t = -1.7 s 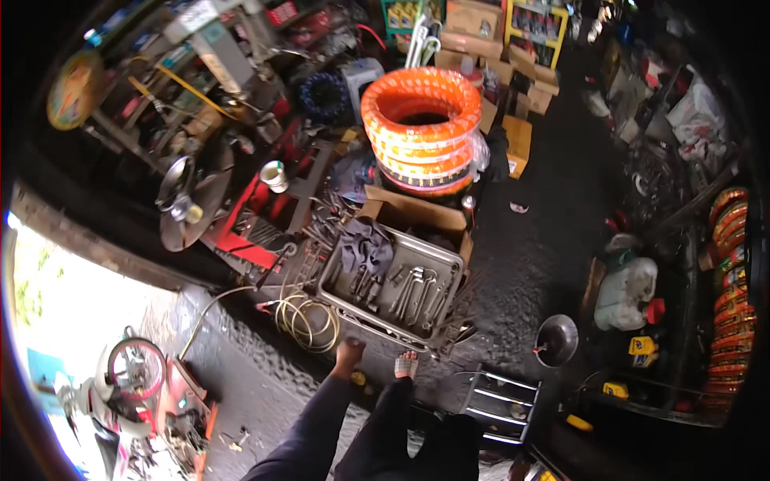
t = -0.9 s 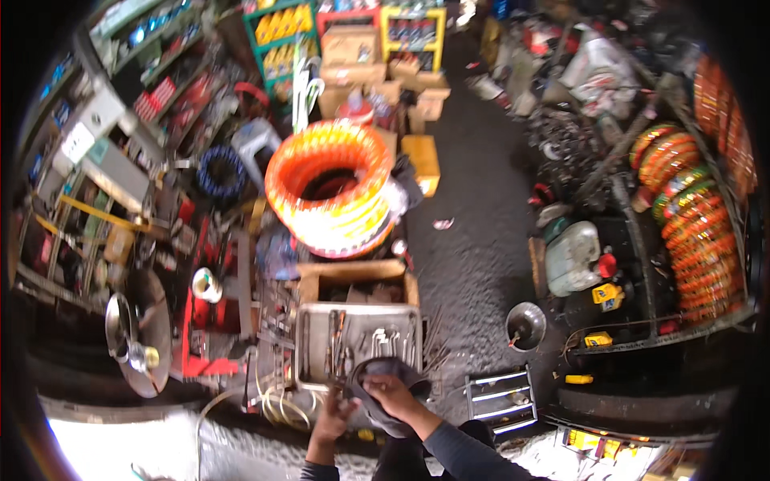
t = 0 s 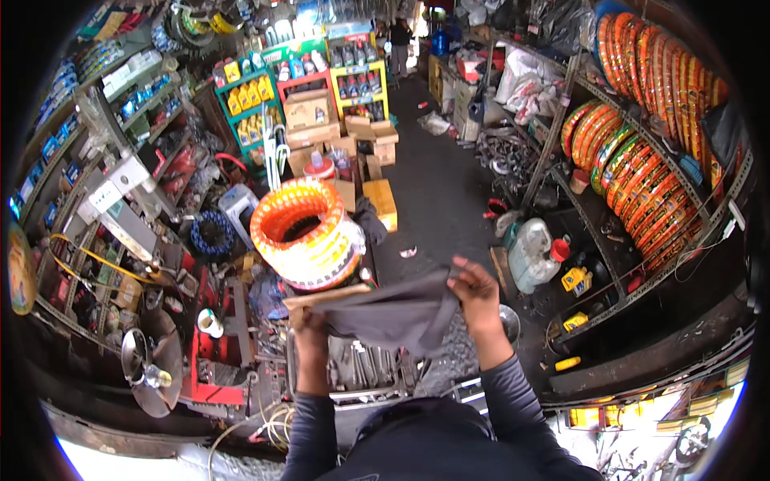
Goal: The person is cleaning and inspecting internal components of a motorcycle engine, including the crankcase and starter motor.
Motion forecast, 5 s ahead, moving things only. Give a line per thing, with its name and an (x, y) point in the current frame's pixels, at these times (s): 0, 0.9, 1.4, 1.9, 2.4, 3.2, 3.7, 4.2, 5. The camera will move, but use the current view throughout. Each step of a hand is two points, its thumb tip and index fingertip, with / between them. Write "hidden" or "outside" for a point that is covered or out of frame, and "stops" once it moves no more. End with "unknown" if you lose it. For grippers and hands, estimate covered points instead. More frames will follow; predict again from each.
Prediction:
gray cloth rag: (391, 313) (428, 329) (454, 316) (358, 377) (314, 397) (360, 374) (350, 365) hidden hidden
large black scissors: hidden hidden hidden hidden hidden hidden hidden (289, 324) (550, 381)
thin short black hose: hidden hidden hidden hidden hidden hidden hidden (266, 392) (428, 279)
left hand: (324, 311)/(322, 308) (415, 322)/(416, 311) (414, 371)/(418, 365) (409, 363)/(402, 362) (296, 378)/(303, 380) (341, 401)/(338, 402) (364, 418)/(379, 424) (269, 414)/(274, 417) (436, 299)/(437, 303)
right hand: (448, 285)/(454, 259) (413, 298)/(403, 289) (436, 310)/(432, 317) (389, 366)/(387, 350) (396, 406)/(397, 400) (448, 407)/(447, 404) (374, 409)/(366, 407) (281, 353)/(279, 345) (536, 394)/(557, 377)

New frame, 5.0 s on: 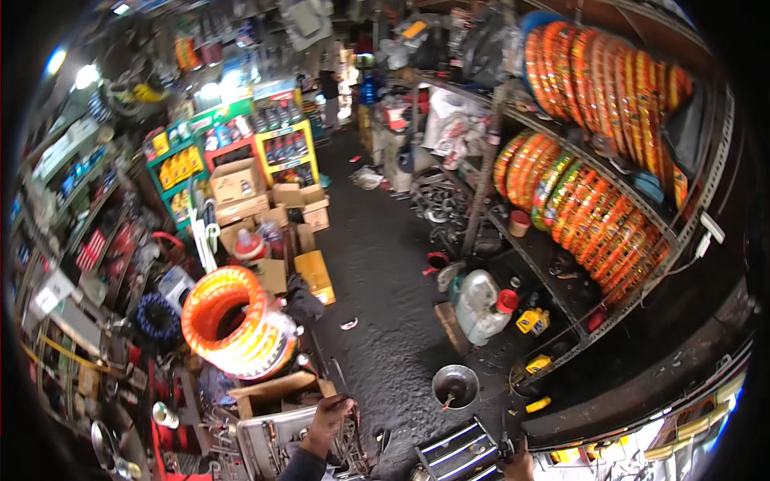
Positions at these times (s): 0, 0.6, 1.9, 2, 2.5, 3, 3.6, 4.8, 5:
large black scissors: (508, 443) (462, 327) (489, 205) (490, 207) (505, 212) (520, 223) (523, 216) (547, 101) (535, 92)
thin short black hose: (340, 382) (393, 290) (480, 195) (487, 197) (500, 196) (512, 207) (513, 202) (539, 87) (526, 81)
curved black hose offcut: hidden hidden (566, 133) (566, 133) (560, 124) (555, 115) (547, 116) stops
left hand: (352, 402)/(355, 404) (396, 304)/(388, 310) (455, 172)/(455, 172) (461, 165)/(462, 165) (558, 119)/(558, 117) (542, 113)/(542, 112) (506, 96)/(506, 94) (500, 97)/(512, 104) (497, 84)/(507, 87)
right hand: (495, 459)/(516, 435) (443, 344)/(452, 335) (469, 199)/(481, 204) (472, 198)/(484, 207) (486, 201)/(498, 208) (504, 214)/(517, 217) (507, 211)/(521, 209) (533, 99)/(547, 98) (524, 91)/(533, 90)

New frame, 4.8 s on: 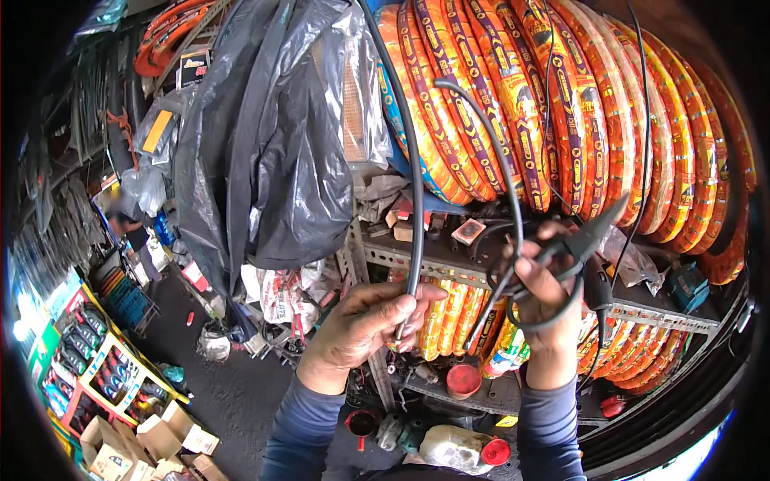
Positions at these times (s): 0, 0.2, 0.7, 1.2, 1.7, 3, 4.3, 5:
large black scissors: (568, 255) (514, 233) (479, 243) (471, 337) (463, 335) (496, 420) (506, 468) (526, 477)
thin short black hose: (513, 198) (462, 192) (439, 190) (442, 341) (435, 348) (465, 390) (472, 442) (497, 451)
long dark rubber hose: (416, 198) (422, 187) (410, 174) (398, 165) (397, 171) (373, 200) stops
left hand: (409, 303)/(436, 285) (398, 293)/(417, 253) (365, 291)/(387, 257) (368, 291)/(383, 247) (388, 299)/(394, 254) (232, 480)/(235, 478) (407, 404)/(410, 397) (416, 377)/(419, 371)
right hand: (523, 264)/(544, 229) (480, 243)/(490, 215) (450, 239)/(456, 225) (451, 365)/(452, 330) (442, 366)/(443, 329) (464, 414)/(493, 405) (474, 463)/(491, 457) (503, 474)/(513, 471)

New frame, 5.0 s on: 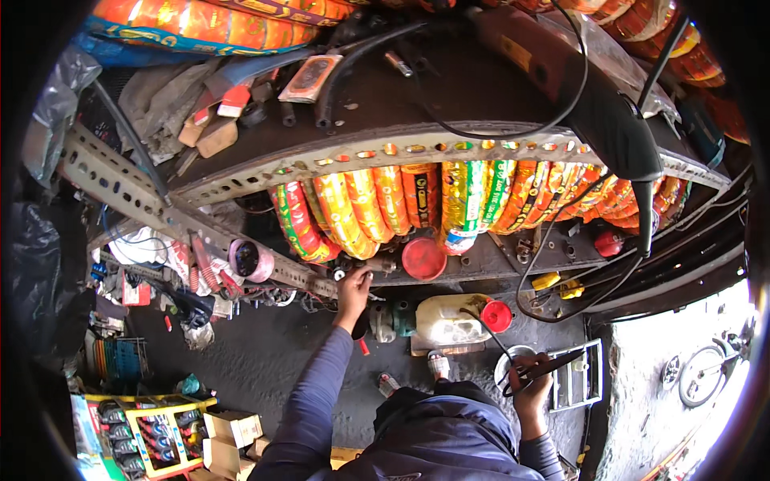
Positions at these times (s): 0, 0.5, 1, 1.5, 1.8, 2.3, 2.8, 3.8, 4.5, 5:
large black scissors: (541, 368) (528, 342) (522, 342) (518, 341) (519, 343) (523, 347) (526, 343) (525, 336) (498, 403) outside
thin short black hose: (498, 343) (477, 325) (475, 319) (470, 318) (470, 321) (478, 329) (478, 321) (478, 308) (419, 323) (491, 442)
thick short black hose: (367, 289) (365, 287) (355, 302) (337, 355) (334, 388) (344, 358) (347, 333) (314, 332) (330, 381) (458, 432)
left hand: (373, 274)/(373, 266) (364, 314)/(361, 304) (331, 334)/(326, 322) (294, 361)/(296, 347) (294, 384)/(291, 367) (302, 392)/(298, 371) (309, 351)/(309, 333) (270, 314)/(267, 283) (308, 302)/(336, 310) (498, 383)/(523, 385)
right hand: (514, 370)/(524, 363) (498, 350)/(511, 335) (497, 346)/(504, 338) (492, 346)/(503, 336) (490, 348)/(505, 333) (494, 352)/(503, 344) (497, 350)/(506, 342) (496, 341)/(510, 331) (435, 384)/(487, 376) (465, 470)/(495, 472)

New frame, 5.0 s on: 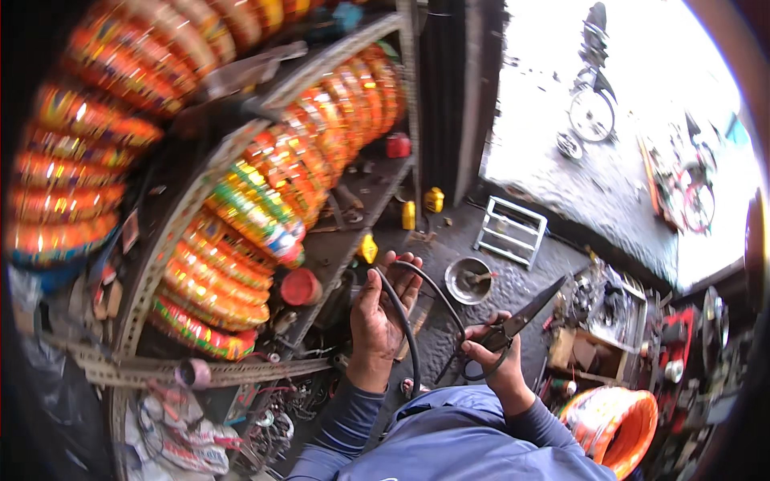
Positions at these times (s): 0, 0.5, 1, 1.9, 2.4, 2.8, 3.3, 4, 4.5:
large black scissors: (508, 328) (600, 311) (631, 314) (638, 344) hidden hidden hidden hidden hidden
thin short black hose: (451, 310) (524, 297) hidden hidden hidden hidden hidden hidden hidden
thick short black hose: (405, 327) (581, 280) (617, 287) (565, 253) (551, 191) (564, 139) (548, 81) (495, 78) (473, 92)
left hand: (371, 270)/(396, 255) (580, 234)/(586, 238) (629, 277)/(625, 282) (574, 261)/(569, 261) (558, 197)/(552, 200) (573, 141)/(574, 145) (556, 89)/(554, 93) (486, 75)/(489, 78) (468, 86)/(468, 88)
right hand: (467, 344)/(490, 320) (583, 309)/(591, 305) (623, 303)/(629, 307) (647, 346)/(643, 349) (668, 338)/(666, 344) (583, 153)/(585, 150) (551, 74)/(550, 75) (517, 94)/(517, 94) (474, 93)/(474, 96)

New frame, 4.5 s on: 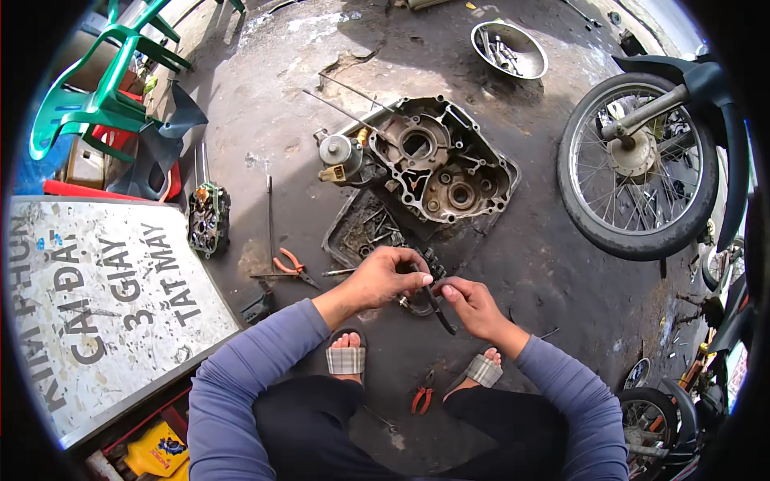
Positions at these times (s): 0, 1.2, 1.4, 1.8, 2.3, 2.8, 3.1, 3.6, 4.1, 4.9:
thin short black hose: hidden (544, 344) (544, 344) (544, 344) (544, 344) (544, 344) (544, 344) (544, 344) (536, 336) outside
thick short black hose: (432, 301) (407, 282) (404, 272) (403, 267) (417, 279) (418, 274) (421, 266) (465, 315) (410, 305) hidden
engine crankcase with starter motor: (433, 160) (447, 162) (449, 162) (450, 165) (451, 165) (453, 165) (450, 166) (427, 161) stops
left hand: (429, 277)/(427, 275) (371, 150)/(353, 131) (371, 150)/(354, 129) (367, 153)/(354, 132) (368, 153)/(354, 132) (368, 154)/(353, 136) (365, 153)/(350, 137) (437, 303)/(455, 259) (411, 283)/(427, 293) outside
right hand: (447, 293)/(446, 288) (433, 225)/(417, 225) (430, 225)/(418, 223) (428, 225)/(423, 224) (439, 222)/(429, 223) (433, 223)/(422, 232) (424, 266)/(429, 263) (478, 307)/(478, 304) (515, 331)/(523, 327) outside

